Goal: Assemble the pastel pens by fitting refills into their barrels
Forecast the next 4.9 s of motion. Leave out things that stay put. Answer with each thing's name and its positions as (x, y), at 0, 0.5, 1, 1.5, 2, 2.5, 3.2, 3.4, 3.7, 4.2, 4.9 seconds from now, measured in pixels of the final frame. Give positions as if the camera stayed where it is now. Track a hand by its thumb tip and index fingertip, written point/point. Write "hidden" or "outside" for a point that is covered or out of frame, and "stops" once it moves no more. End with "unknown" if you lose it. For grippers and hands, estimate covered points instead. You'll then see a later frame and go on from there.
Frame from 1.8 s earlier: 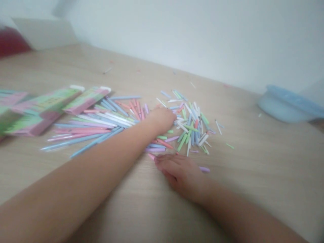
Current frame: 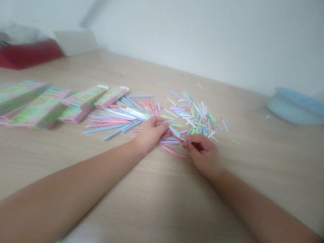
light blue pen barrel: (175, 133) (179, 134) (187, 131) (190, 145) (187, 146) (196, 139) (193, 142) (190, 145) (189, 147) (185, 155) (181, 157)
left hand: (170, 123)/(167, 122) (174, 126)/(170, 128) (178, 136)/(179, 134) (182, 146)/(185, 131) (181, 154)/(183, 149) (183, 161)/(180, 155) (182, 157)/(189, 139) (185, 159)/(192, 141) (182, 160)/(192, 143) (184, 160)/(187, 151) (181, 158)/(184, 155)
right hand: (184, 143)/(184, 140) (188, 139)/(187, 136) (198, 131)/(199, 129) (200, 145)/(200, 141) (198, 149)/(200, 142) (206, 134)/(208, 131) (202, 137)/(204, 135) (199, 137)/(200, 136) (197, 139)/(198, 138) (191, 160)/(188, 154) (196, 169)/(192, 137)

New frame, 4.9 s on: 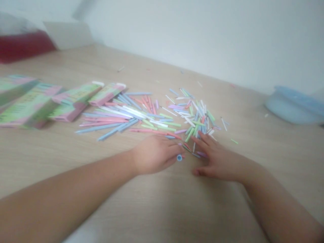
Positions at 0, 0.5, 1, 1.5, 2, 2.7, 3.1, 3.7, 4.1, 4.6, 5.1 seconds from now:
light blue pen barrel: (179, 157) (187, 169) (189, 170) (192, 170) (194, 170) (195, 169) (195, 169) (185, 138) (185, 154) (180, 148) (180, 149)
thin white pen refill: hidden hidden hidden hidden hidden hidden hidden (182, 116) (187, 133) (194, 158) (193, 162)
left hand: (179, 158)/(183, 155) (181, 170)/(181, 167) (184, 171)/(181, 166) (184, 172)/(184, 165) (185, 172)/(186, 165) (186, 171)/(187, 165) (186, 170)/(187, 165) (181, 143)/(182, 140) (180, 156)/(189, 155) (177, 151)/(185, 150) (176, 151)/(183, 151)
right hand: (194, 169)/(191, 136) (177, 147)/(176, 128) (170, 113)/(167, 108) (162, 106)/(161, 106) (162, 102)/(162, 102) (156, 102)/(156, 103) (154, 103)/(155, 104) (183, 117)/(185, 122) (184, 154)/(183, 159) (185, 160)/(185, 162) (182, 163)/(183, 167)

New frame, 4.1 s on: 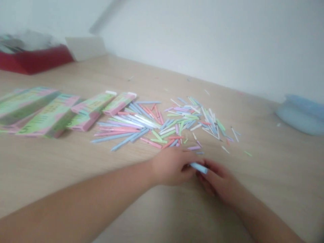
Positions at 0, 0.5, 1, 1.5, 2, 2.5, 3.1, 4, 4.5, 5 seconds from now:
light blue pen barrel: (198, 167) (192, 161) (192, 162) (192, 162) (193, 165) (195, 172) (193, 161) (191, 160) (190, 163) (188, 165)
thin white pen refill: (199, 144) (208, 171) (206, 176) (206, 177) (205, 178) (212, 176) (221, 172) (213, 171) (208, 170) (208, 176)
left hand: (193, 169)/(202, 169) (189, 163)/(197, 162) (188, 164)/(196, 164) (189, 165)/(195, 166) (189, 167)/(196, 167) (190, 174)/(196, 174) (194, 166)/(195, 164) (189, 163)/(191, 165) (190, 165)/(191, 167) (200, 173)/(184, 171)
right hand: (196, 167)/(194, 172) (198, 173)/(197, 175) (195, 176)/(195, 181) (194, 174)/(193, 180) (194, 175)/(191, 179) (195, 179)/(190, 177) (209, 166)/(203, 167) unknown

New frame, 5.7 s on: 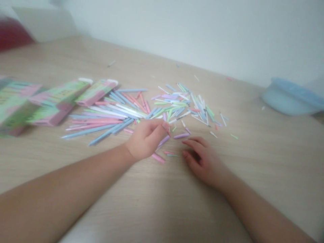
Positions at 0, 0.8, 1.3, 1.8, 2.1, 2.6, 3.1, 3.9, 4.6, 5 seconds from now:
light blue pen barrel: (170, 144) (164, 134) (170, 139) (172, 139) (172, 139) (173, 143) (173, 143) (177, 148) (175, 144) (169, 132)
thin white pen refill: (188, 148) (181, 134) (187, 138) (188, 140) (189, 140) (188, 144) (187, 145) hidden hidden hidden
light blue tapered pen section: hidden hidden hidden hidden (185, 112) (209, 147) (215, 148) (195, 153) (190, 144) (187, 127)
left hand: (168, 123)/(162, 140) (172, 133)/(164, 143) (178, 139)/(166, 147) (180, 140)/(167, 147) (180, 141)/(167, 147) (180, 145)/(167, 150) (179, 145)/(166, 149) (181, 152)/(173, 152) (181, 147)/(175, 149) (177, 131)/(176, 135)
right hand: (184, 155)/(180, 144) (167, 167)/(160, 143) (174, 123)/(169, 118) unknown

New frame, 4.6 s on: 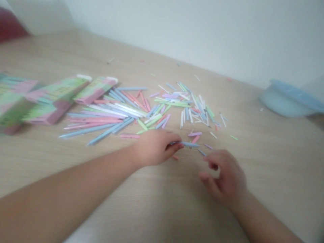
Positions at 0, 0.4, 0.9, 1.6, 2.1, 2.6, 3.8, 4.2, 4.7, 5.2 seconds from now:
light blue pen barrel: (175, 144) (170, 132) (168, 128) (181, 148) (177, 144) (172, 130) (176, 140) stops
light blue tapered pen section: (191, 144) (188, 128) (185, 123) (190, 150) (191, 145) (190, 124) (184, 140) (184, 141) (190, 141) (187, 140)
left hand: (182, 147)/(176, 149) (178, 131)/(176, 135) (176, 128)/(178, 128) (182, 150)/(178, 149) (181, 146)/(175, 148) (179, 130)/(178, 133) (178, 141)/(177, 138) (177, 142)/(178, 140) (176, 141)/(175, 141) (178, 143)/(176, 143)
right hand: (194, 175)/(193, 161) (166, 205)/(154, 168) (172, 126)/(166, 118) (193, 148)/(188, 150) (190, 233)/(194, 188) (164, 109)/(160, 103) (185, 139)/(185, 146) (187, 140)/(190, 148) (186, 143)/(189, 143) (187, 144)/(189, 144)

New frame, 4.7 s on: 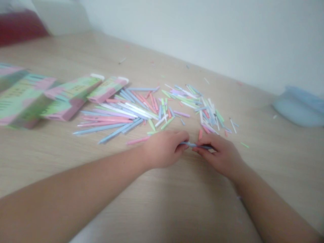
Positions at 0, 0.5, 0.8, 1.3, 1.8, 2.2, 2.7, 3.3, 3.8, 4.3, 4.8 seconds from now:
light blue pen barrel: (184, 144) (184, 144) (189, 147) (184, 143) (185, 147) (191, 147) (189, 144) (188, 144) (187, 145) (186, 146) (181, 143)
right hand: (196, 148)/(198, 148) (197, 149)/(198, 149) (193, 145)/(193, 145) (199, 150)/(190, 145) (195, 151)/(199, 154) (194, 145)/(196, 156) (198, 146)/(198, 149) (196, 149)/(197, 151) (195, 146)/(197, 153) (197, 146)/(199, 156) (196, 148)/(198, 148)

